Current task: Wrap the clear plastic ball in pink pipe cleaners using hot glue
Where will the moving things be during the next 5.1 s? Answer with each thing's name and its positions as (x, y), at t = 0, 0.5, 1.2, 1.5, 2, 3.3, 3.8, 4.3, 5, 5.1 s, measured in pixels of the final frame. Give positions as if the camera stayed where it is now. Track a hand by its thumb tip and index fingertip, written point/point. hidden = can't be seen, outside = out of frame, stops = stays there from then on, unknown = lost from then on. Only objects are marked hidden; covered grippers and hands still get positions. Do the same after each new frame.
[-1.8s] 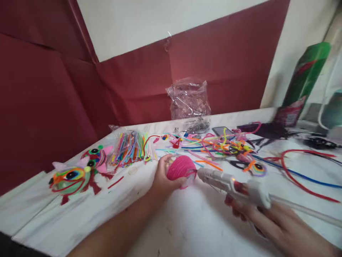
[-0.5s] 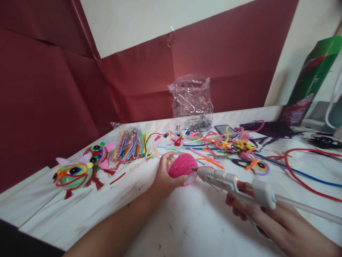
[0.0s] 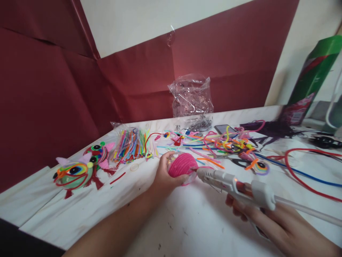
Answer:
clear plastic ball wrapped in pink pipe cleaners: (183, 168) (175, 161) (181, 168) (182, 170) (186, 174) (188, 174) stops
white hot glue gun: (240, 188) (291, 134) (305, 171) stops
left hand: (190, 176)/(174, 155) (179, 163)/(166, 148) (184, 174)/(171, 152) (187, 179)/(173, 154) (194, 185)/(178, 157) (195, 186)/(177, 157) (194, 183)/(178, 159) (184, 172)/(178, 159) (195, 183)/(178, 156) (196, 185)/(179, 158)
right hand: (239, 202)/(231, 209) (286, 146)/(287, 148) (279, 147)/(282, 145) (202, 172)/(199, 170) (202, 178)/(201, 181) (205, 180)/(205, 184) (203, 182)/(202, 184) (204, 180)/(206, 187) stops

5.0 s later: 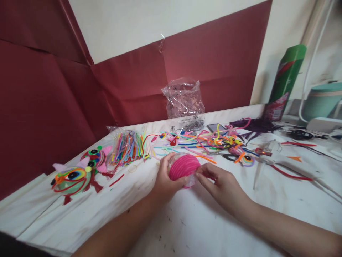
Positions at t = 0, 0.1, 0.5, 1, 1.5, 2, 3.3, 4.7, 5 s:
clear plastic ball wrapped in pink pipe cleaners: (184, 170) (185, 170) (183, 170) (185, 172) (178, 167) (177, 167) (180, 168) (176, 164) (177, 166)
left hand: (189, 178)/(173, 154) (190, 179)/(174, 156) (186, 175)/(173, 156) (190, 178)/(175, 157) (176, 163)/(170, 156) (173, 160)/(170, 156) (180, 170)/(170, 154) (173, 164)/(164, 153) (179, 168)/(167, 153)
right hand: (198, 173)/(199, 180) (199, 174)/(199, 180) (198, 175)/(196, 177) (198, 176)/(198, 181) (206, 158)/(205, 161) (199, 178)/(182, 167) (202, 163)/(202, 171) (202, 158)/(209, 174) (204, 159)/(202, 155)

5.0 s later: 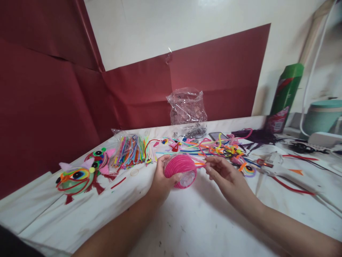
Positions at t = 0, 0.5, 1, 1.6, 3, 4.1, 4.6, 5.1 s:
clear plastic ball wrapped in pink pipe cleaners: (180, 171) (185, 174) (180, 173) (177, 168) (172, 165) (176, 169) stops
white hot glue gun: (280, 169) (280, 169) (280, 169) (286, 168) (257, 139) (223, 189) stops
left hand: (181, 173)/(170, 158) (189, 182)/(175, 161) (177, 172)/(172, 159) (175, 164)/(168, 155) (169, 163)/(165, 154) (178, 170)/(166, 157) stops
right hand: (206, 166)/(205, 162) (207, 175)/(205, 181) (219, 155)/(214, 155) (277, 167)/(276, 162) (253, 143)/(242, 147) (220, 202)/(210, 200) stops

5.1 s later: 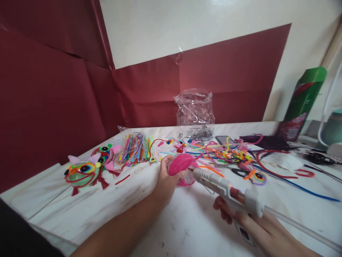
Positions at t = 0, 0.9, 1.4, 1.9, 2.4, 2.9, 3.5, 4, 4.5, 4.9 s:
white hot glue gun: (234, 193) (237, 192) (237, 192) (238, 193) (238, 191) (238, 193) (236, 195) (237, 194) (240, 191) (240, 189)
right hand: (231, 206)/(219, 207) (233, 204)/(222, 210) (234, 205)/(221, 209) (233, 206)/(221, 206) (233, 206)/(223, 211) (235, 207)/(222, 207) (232, 208)/(219, 207) (231, 205)/(220, 210) (234, 202)/(223, 214) (235, 199)/(225, 213)

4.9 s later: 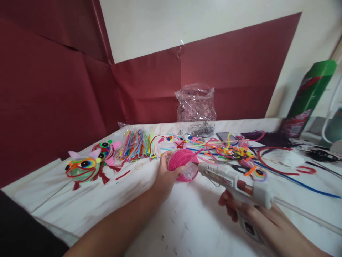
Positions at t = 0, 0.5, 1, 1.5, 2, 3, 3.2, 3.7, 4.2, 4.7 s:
right hand: (235, 194)/(224, 208) (236, 195)/(225, 209) (236, 196)/(225, 207) (234, 203)/(221, 209) (234, 203)/(222, 209) (242, 196)/(228, 205) (237, 196)/(226, 207) (238, 201)/(225, 209) (236, 203)/(225, 210) (235, 203)/(226, 210)

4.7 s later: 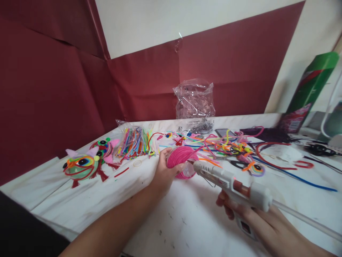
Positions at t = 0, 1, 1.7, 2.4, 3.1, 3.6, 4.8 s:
clear plastic ball wrapped in pink pipe cleaners: (182, 163) (182, 163) (182, 162) (182, 162) (176, 154) (180, 161) (186, 167)
white hot glue gun: (237, 186) (238, 186) (238, 185) (241, 183) (291, 180) (315, 213) (315, 213)
left hand: (184, 164)/(173, 150) (184, 164)/(172, 150) (183, 163)/(172, 150) (183, 163)/(171, 150) (174, 154)/(166, 145) (181, 162)/(171, 149) (192, 172)/(177, 152)
right hand: (231, 198)/(222, 206) (234, 201)/(224, 209) (234, 200)/(224, 207) (236, 199)/(225, 207) (293, 192)/(293, 193) unknown

